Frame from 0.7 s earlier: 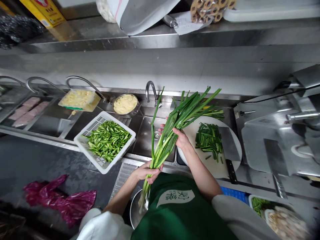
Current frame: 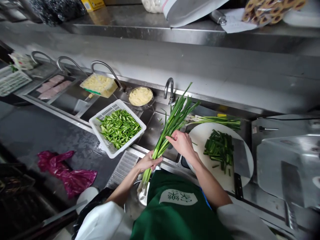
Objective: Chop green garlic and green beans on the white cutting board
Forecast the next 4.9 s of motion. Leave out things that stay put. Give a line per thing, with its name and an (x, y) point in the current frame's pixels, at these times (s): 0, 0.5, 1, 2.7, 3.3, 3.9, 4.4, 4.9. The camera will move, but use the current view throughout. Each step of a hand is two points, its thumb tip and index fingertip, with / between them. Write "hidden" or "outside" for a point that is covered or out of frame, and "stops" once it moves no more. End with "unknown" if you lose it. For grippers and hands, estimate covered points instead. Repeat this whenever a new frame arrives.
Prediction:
bunch of long leafy green garlic: (165, 139) (161, 149) (154, 163) (151, 152) (152, 158) (155, 169) (147, 165) (167, 148)
left hand: (164, 158)/(159, 158) (166, 160)/(160, 159) (157, 171)/(153, 170) (153, 162)/(150, 166) (156, 165)/(155, 164) (158, 182)/(157, 182) (154, 172)/(150, 175) (166, 169)/(161, 172)
right hand: (169, 135)/(174, 139) (170, 140)/(171, 144) (178, 133)/(178, 136) (159, 148)/(162, 150) (160, 145)/(164, 143) unknown

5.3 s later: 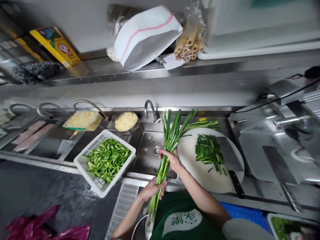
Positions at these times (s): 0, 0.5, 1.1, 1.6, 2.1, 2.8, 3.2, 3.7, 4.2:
bunch of long leafy green garlic: (166, 162) (177, 159) (185, 158) (177, 169) (172, 172) (167, 174) (166, 176) (158, 178) (152, 178)
black-handled cleaver: (230, 159) (230, 159) (230, 159) (230, 159) (230, 155) (192, 160) (188, 158) (192, 155) (213, 144)
left hand: (168, 183)/(165, 187) (176, 184)/(171, 181) (187, 173)/(185, 159) (173, 181)/(172, 180) unknown
right hand: (161, 151)/(161, 146) (181, 142)/(181, 140) (186, 144)/(188, 145) (229, 146)/(231, 147) (233, 176)/(236, 167) (203, 180)/(203, 183) (199, 175)/(201, 178) (204, 172)/(207, 176) (224, 161)/(227, 160)

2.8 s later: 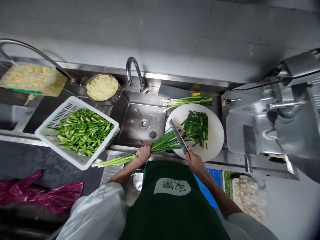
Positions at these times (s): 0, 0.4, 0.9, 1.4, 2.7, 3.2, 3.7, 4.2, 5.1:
bunch of long leafy green garlic: (153, 148) (152, 149) (144, 151) (137, 153) (132, 161) (109, 195) outside (88, 212) (163, 144)
black-handled cleaver: (179, 137) (176, 134) (180, 133) (202, 122) (203, 124) (203, 124) hidden hidden (202, 123)
handful of green garlic leaf tips: hidden hidden (176, 134) (176, 134) (188, 126) (160, 147) hidden hidden hidden
left hand: (149, 151)/(149, 149) (148, 150)/(150, 148) (140, 158)/(140, 152) (137, 161)/(136, 157) (133, 168)/(132, 164) (113, 207)/(113, 199) outside (108, 216)/(108, 209) (160, 153)/(159, 150)
right hand: (187, 154)/(186, 156) (184, 149)/(184, 151) (189, 147)/(190, 151) (207, 137)/(211, 136) (184, 129)/(183, 128) (148, 148)/(149, 145) outside (92, 228)/(91, 222) (209, 143)/(211, 136)

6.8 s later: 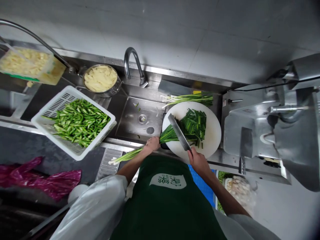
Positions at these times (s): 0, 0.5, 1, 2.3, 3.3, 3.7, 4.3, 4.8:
bunch of long leafy green garlic: (158, 141) (156, 142) (165, 136) (166, 137) (161, 136) (162, 137) stops
black-handled cleaver: (179, 133) (175, 131) (195, 127) (193, 132) (186, 132) stops
left hand: (159, 144)/(157, 141) (158, 144)/(157, 140) (169, 140)/(167, 137) (184, 134)/(181, 129) (169, 120)/(170, 120) (170, 139)/(166, 129) (169, 137)/(168, 131) (168, 136)/(169, 132)
right hand: (189, 152)/(189, 152) (183, 144)/(183, 145) (200, 146)/(200, 148) (198, 147)/(199, 149) (192, 150)/(193, 152) (194, 149)/(195, 151) (195, 151)/(197, 153) (196, 149)/(198, 151)

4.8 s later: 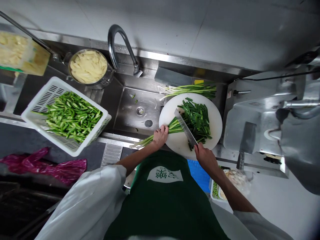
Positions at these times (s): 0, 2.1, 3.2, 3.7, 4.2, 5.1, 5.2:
bunch of long leafy green garlic: (159, 135) (141, 108) (141, 111) stops
bunch of trimmed green garlic stalks: (189, 90) (189, 90) (185, 87) (140, 98) (140, 109) (140, 130) (140, 133)
black-handled cleaver: (186, 129) (212, 126) (213, 132) (221, 135) (218, 137) (187, 129) (187, 128)
left hand: (165, 132)/(166, 127) (145, 105)/(142, 101) (170, 95)/(170, 94) (132, 116)/(131, 115) unknown
right hand: (194, 146)/(196, 148) (210, 142)/(209, 149) (212, 149)/(211, 151) (218, 151)/(216, 155) (216, 155)/(215, 158) (193, 143)/(194, 145) (194, 143)/(195, 145)

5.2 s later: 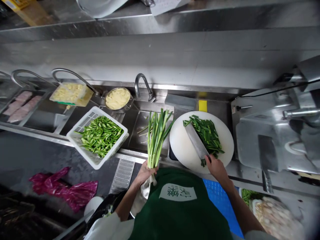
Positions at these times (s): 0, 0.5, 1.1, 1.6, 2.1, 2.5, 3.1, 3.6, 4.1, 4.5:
bunch of trimmed green garlic stalks: (154, 145) (165, 150) (166, 147) (168, 147) (172, 147) (170, 148) (167, 148) (148, 129) stops
black-handled cleaver: (197, 142) (197, 142) (195, 144) (192, 142) (199, 139) (192, 143) (184, 136) (207, 137) (218, 145) (214, 149)
left hand: (158, 168)/(155, 165) (147, 163)/(150, 158) (152, 159)/(155, 152) (159, 155)/(164, 142) (165, 152)/(167, 142) (167, 152)/(168, 143) (166, 154)/(168, 145) (150, 131)/(148, 124) (184, 132)/(184, 132) (176, 145)/(180, 144)
right hand: (205, 157)/(207, 160) (204, 158)/(206, 160) (204, 160)/(205, 161) (200, 162)/(200, 162) (206, 161)/(207, 163) (201, 163)/(202, 164) (192, 150)/(194, 152) (212, 157)/(212, 160) (221, 166)/(220, 171) (221, 173)/(221, 175)

